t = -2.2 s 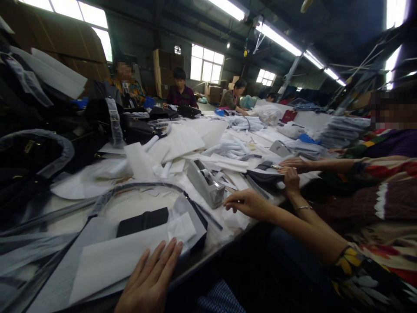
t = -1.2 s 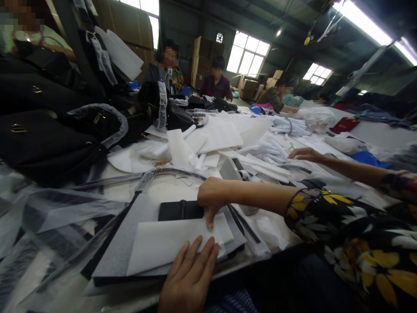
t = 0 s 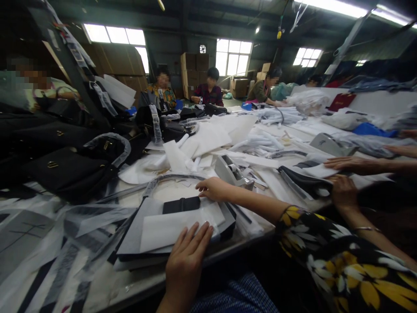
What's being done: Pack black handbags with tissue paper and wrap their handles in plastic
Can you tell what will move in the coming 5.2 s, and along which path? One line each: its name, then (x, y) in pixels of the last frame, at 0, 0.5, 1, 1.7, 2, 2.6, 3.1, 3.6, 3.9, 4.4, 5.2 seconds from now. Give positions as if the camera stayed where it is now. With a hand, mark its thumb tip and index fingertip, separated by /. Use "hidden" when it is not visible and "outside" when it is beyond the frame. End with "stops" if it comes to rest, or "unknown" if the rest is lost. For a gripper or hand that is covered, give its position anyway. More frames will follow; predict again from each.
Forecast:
black handbag wrapped in white tissue: (176, 226) (176, 226) (181, 221) (166, 205) (169, 201) (161, 196) (157, 186) (201, 234) (216, 242) (212, 242) (208, 217)
translucent wrapping strip: hidden hidden hidden hidden (224, 195) (200, 218) (210, 261) (215, 288) hidden hidden hidden
left hand: (201, 243)/(212, 227) (173, 250)/(188, 232) (152, 254)/(169, 234) (146, 244)/(140, 225) (149, 240)/(142, 221) (146, 232)/(132, 215) (145, 230)/(127, 217) (176, 279)/(193, 258) (190, 293)/(207, 271) (194, 289)/(209, 267) (176, 259)/(180, 242)
right hand: (199, 199)/(196, 192) (216, 239)/(204, 223) (200, 265)/(196, 263) (205, 223)/(199, 215) (234, 207)/(235, 208) (197, 244)/(209, 239) (195, 224)/(190, 206) (252, 229)/(237, 223) (202, 195)/(204, 196) (190, 184)/(192, 186) outside

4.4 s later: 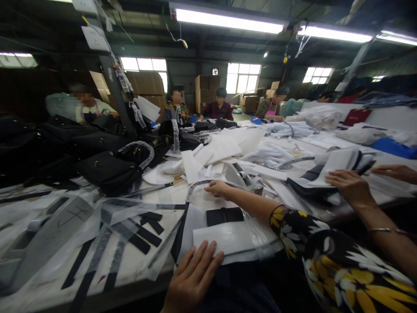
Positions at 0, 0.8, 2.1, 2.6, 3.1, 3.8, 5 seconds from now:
black handbag wrapped in white tissue: (225, 233) (222, 210) (212, 228) (193, 231) (192, 230) (210, 223) (210, 223)
translucent wrapping strip: hidden hidden hidden hidden hidden (182, 202) (196, 258)
loose black straps in plastic sleeves: (121, 233) (121, 233) (121, 233) (108, 234) (110, 221) (114, 226) (114, 226)
left hand: (209, 269)/(222, 253) (194, 243)/(199, 226) (193, 271)/(206, 254) (199, 261)/(208, 249) (197, 258)/(208, 248) (197, 263)/(209, 245) (200, 260)/(204, 246)
right hand: (204, 186)/(206, 188) outside/(225, 288) (184, 194)/(179, 194) (109, 236)/(120, 208) (111, 206)/(115, 194) (180, 194)/(184, 195) (192, 264)/(191, 239)

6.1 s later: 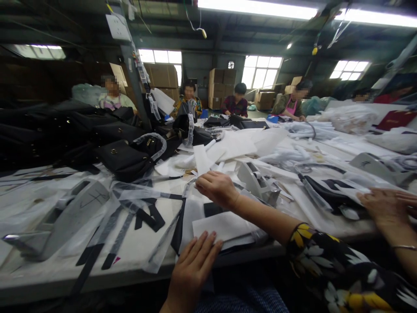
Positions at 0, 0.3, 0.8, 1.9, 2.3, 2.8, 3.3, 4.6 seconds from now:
translucent wrapping strip: (194, 209) (201, 216) (203, 234) (199, 224) (205, 267) (200, 226) (212, 300) (205, 269)
left hand: (210, 258)/(222, 242) (209, 257)/(219, 245) (202, 257)/(208, 247) (203, 258)/(210, 242) (205, 255)/(211, 240) (203, 256)/(211, 241) (203, 254)/(213, 241) (205, 264)/(200, 243)
right hand: (196, 187)/(200, 188) (201, 227)/(203, 229) (204, 238)/(205, 240) (198, 211)/(202, 212) (227, 286)/(214, 281) (203, 301)/(200, 300) outside (214, 270)/(205, 271)

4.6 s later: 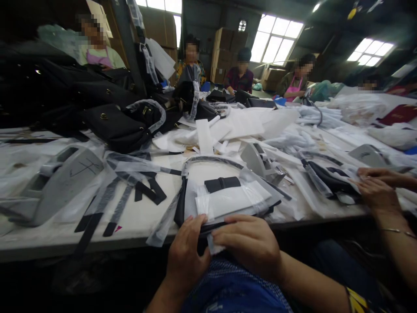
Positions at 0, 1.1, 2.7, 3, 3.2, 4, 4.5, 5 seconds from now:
translucent wrapping strip: (214, 243) (204, 199) stops
left hand: (209, 237)/(205, 218) (207, 232)/(216, 216) unknown
right hand: (224, 245)/(215, 246) (205, 195)/(202, 187) (298, 181)/(291, 187) (290, 184)/(285, 190) (295, 186)/(291, 189) (215, 208)/(218, 205) (204, 207)/(204, 199) (200, 195)/(201, 187)

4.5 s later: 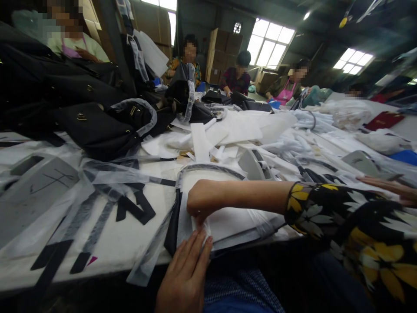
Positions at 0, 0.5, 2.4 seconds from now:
left hand: (196, 262)/(212, 240) (198, 259)/(210, 240) (173, 213)/(172, 198)
right hand: (200, 226)/(199, 215) (195, 210)/(196, 199) (264, 242)/(255, 214)

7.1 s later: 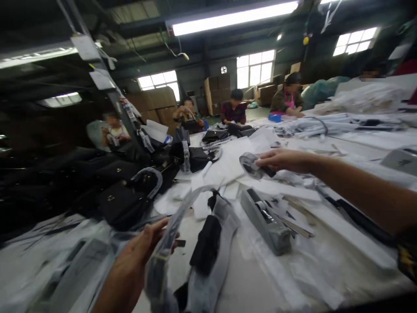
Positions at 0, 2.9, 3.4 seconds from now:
right hand: (253, 164)/(257, 168) (295, 228)/(297, 229) (304, 223)/(303, 224)

